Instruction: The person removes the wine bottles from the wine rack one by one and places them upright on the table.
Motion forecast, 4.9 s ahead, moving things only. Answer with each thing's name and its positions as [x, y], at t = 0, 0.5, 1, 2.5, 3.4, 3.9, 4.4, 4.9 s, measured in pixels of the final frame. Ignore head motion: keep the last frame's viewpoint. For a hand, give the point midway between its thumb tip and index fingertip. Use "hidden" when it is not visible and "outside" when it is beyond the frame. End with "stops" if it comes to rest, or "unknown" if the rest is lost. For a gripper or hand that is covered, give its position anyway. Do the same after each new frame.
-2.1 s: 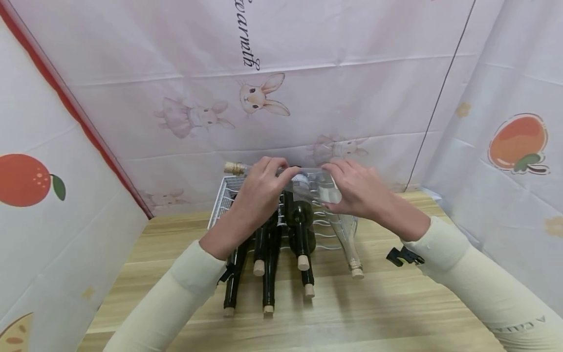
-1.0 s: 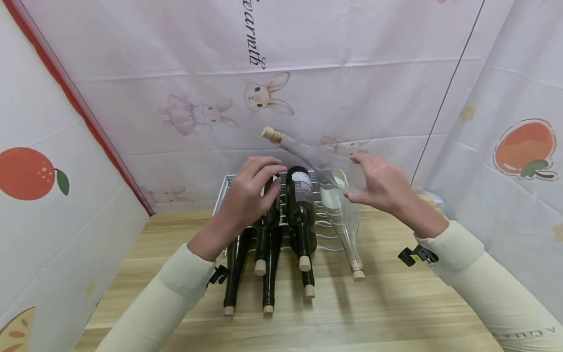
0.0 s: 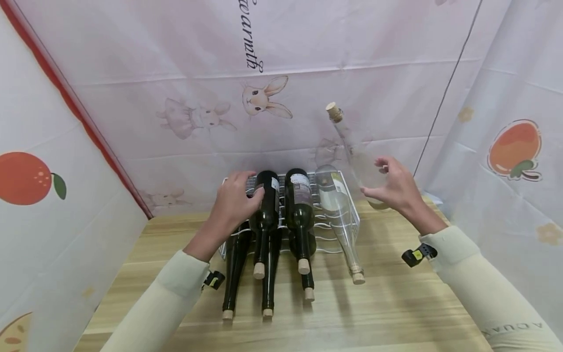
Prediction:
clear glass bottle with cork: [362, 164] [367, 166] [368, 169] [366, 177] [373, 179] stops
left hand: [256, 180] [257, 189] [261, 194] [265, 207] stops
right hand: [365, 176] [367, 178] [366, 179] [362, 188] stops

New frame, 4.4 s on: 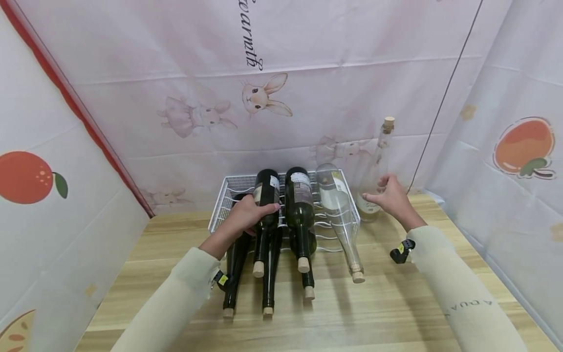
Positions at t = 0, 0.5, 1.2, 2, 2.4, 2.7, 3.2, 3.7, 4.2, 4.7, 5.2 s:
green wine bottle with cork: [266, 214] [265, 214] [263, 212] [259, 203] [258, 202] [258, 200] [256, 197] [253, 194] [252, 191] stops
left hand: [266, 207] [264, 205] [263, 203] [254, 196] [254, 197] [256, 198] [251, 198] [249, 198] [248, 196] [246, 193] [247, 188]
right hand: [368, 187] [368, 187] [368, 187] [368, 187] [369, 186] [370, 186] [373, 189] [378, 191] [375, 189] [367, 184] [354, 178]

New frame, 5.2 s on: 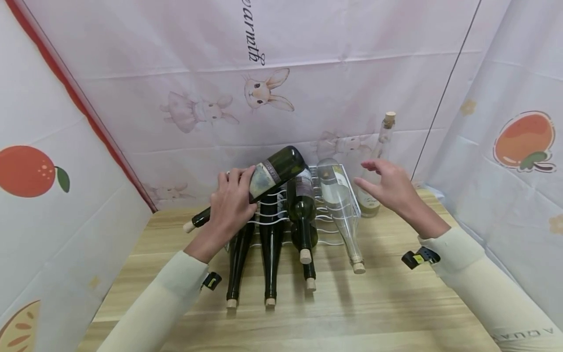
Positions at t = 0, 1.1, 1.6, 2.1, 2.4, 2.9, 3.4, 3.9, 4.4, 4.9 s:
green wine bottle with cork: [257, 183] [264, 182] [270, 181] [274, 184] [275, 185] [277, 187] stops
left hand: [250, 184] [261, 176] [269, 179] [276, 183] [280, 186] [286, 188] [288, 190] stops
right hand: [355, 173] [324, 176] [317, 175] [312, 178] [309, 182] [306, 186] [303, 191] stops

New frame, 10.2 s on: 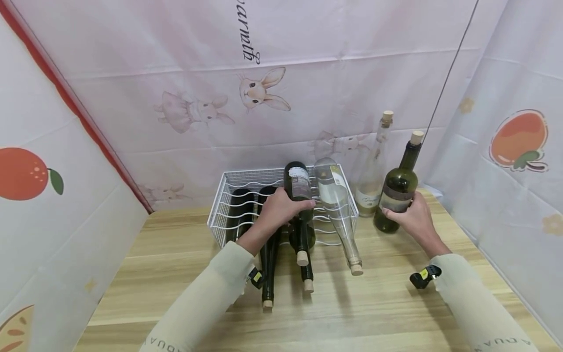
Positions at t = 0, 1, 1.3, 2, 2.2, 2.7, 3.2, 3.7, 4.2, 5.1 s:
dark wine bottle with purple and white label: [299, 206] [299, 207] [299, 207] [295, 201] [296, 201] [293, 196] [291, 194] [282, 193] [277, 192] [270, 184]
left hand: [299, 201] [299, 200] [299, 199] [295, 197] [295, 197] [291, 190] [285, 188] [277, 188] [271, 186] [264, 184]
right hand: [389, 201] [385, 199] [385, 199] [386, 199] [386, 201] [393, 203] [399, 207] [403, 204] [397, 197] [376, 187]

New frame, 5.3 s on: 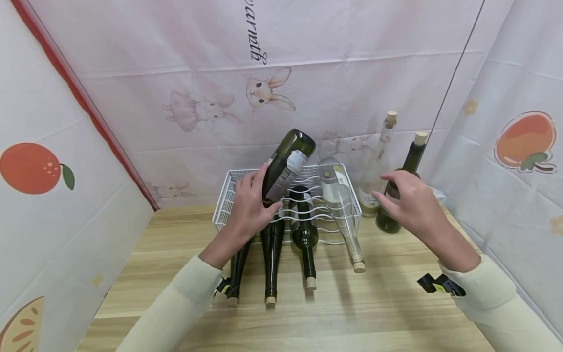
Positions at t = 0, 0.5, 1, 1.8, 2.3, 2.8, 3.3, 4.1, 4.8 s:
dark wine bottle with purple and white label: [275, 182] [279, 180] [281, 178] [287, 179] [291, 183] [298, 185] [303, 185] [310, 186] [316, 185]
left hand: [269, 184] [270, 186] [272, 185] [280, 184] [286, 187] [292, 189] [296, 191] [303, 192] [309, 195]
right hand: [375, 185] [359, 186] [340, 187] [319, 187] [312, 188] [313, 189] [314, 184] [319, 183] [331, 186]

